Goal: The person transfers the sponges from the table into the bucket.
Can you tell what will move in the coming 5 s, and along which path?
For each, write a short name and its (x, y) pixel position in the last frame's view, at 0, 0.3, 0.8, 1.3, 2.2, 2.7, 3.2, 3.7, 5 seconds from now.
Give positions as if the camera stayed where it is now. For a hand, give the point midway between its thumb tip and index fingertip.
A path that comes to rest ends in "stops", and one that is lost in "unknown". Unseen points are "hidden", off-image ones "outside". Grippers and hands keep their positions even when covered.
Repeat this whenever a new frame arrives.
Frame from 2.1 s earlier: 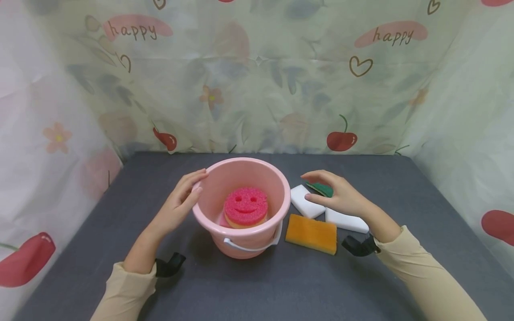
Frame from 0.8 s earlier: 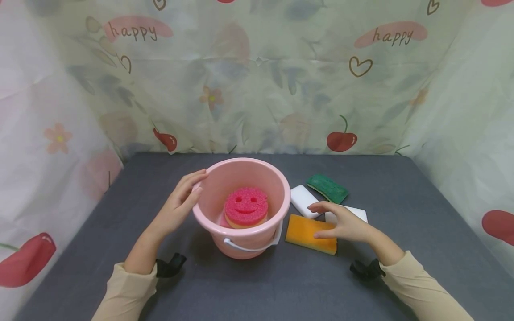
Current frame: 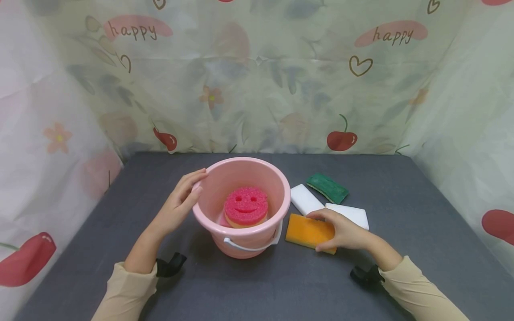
orange rectangular sponge: (311, 234) (311, 234) (312, 233) (313, 231) (316, 221) (317, 217) (319, 211) (319, 203) (323, 183)
right hand: (309, 229) (309, 230) (309, 228) (310, 226) (314, 217) (315, 213) (317, 207) (318, 201) (323, 182)

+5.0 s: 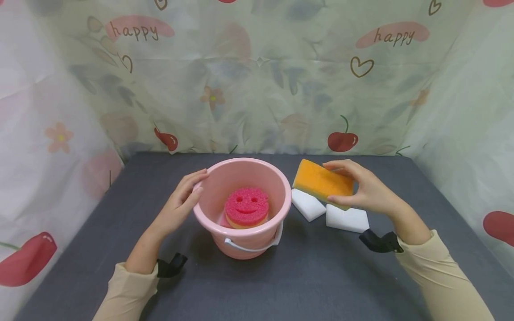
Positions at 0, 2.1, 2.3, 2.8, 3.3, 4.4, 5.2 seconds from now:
orange rectangular sponge: (324, 184) (304, 172) (301, 171) (291, 172) (280, 176) (258, 184) (248, 189)
right hand: (324, 183) (306, 172) (304, 172) (293, 173) (282, 176) (262, 183) (251, 187)

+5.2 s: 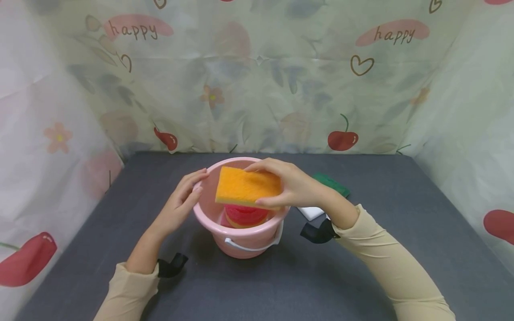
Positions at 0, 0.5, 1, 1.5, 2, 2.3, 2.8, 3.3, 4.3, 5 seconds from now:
orange rectangular sponge: (248, 188) (244, 195) (243, 201) (242, 201) (242, 205) (241, 206) (242, 218) stops
right hand: (252, 187) (246, 193) (245, 198) (244, 199) (244, 202) (243, 204) (244, 203) (256, 195) (303, 167) (322, 168)

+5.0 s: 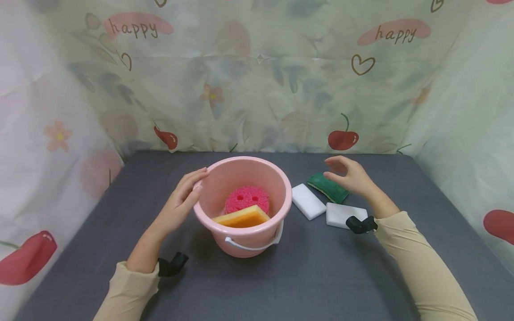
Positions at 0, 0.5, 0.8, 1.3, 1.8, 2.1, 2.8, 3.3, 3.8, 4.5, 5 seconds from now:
green scouring sponge: (328, 187) (328, 187) (328, 187) (328, 186) (329, 186) (329, 185) (330, 182) (331, 177) (332, 171) (332, 166) (330, 164)
right hand: (323, 168) (328, 175) (328, 180) (328, 186) (329, 185) (330, 182) (331, 178) (330, 175) (332, 171) (332, 168) (330, 167)

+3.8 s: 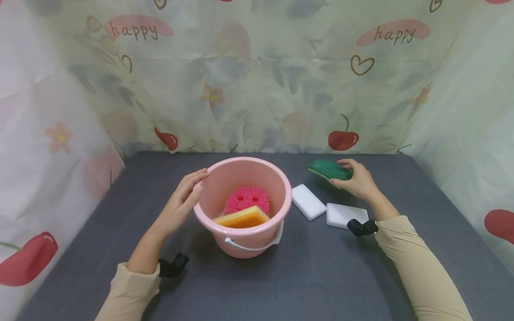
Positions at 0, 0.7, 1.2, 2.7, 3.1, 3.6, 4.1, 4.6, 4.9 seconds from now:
green scouring sponge: (331, 171) (331, 166) (329, 164) (314, 159) (313, 158) (308, 157) (302, 158) (294, 161) (291, 162)
right hand: (332, 171) (332, 168) (330, 167) (317, 163) (315, 163) (311, 163) (306, 164) (300, 167) (297, 169)

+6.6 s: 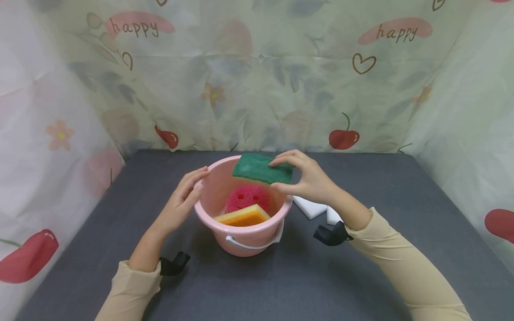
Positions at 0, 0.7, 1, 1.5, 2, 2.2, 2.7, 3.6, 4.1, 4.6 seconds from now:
green scouring sponge: (263, 170) (256, 174) (254, 175) (250, 175) (249, 177) (248, 178) (248, 181) (249, 196) stops
right hand: (272, 177) (265, 180) (263, 180) (259, 180) (257, 182) (256, 182) (253, 181) (275, 172) (296, 170) (306, 179)

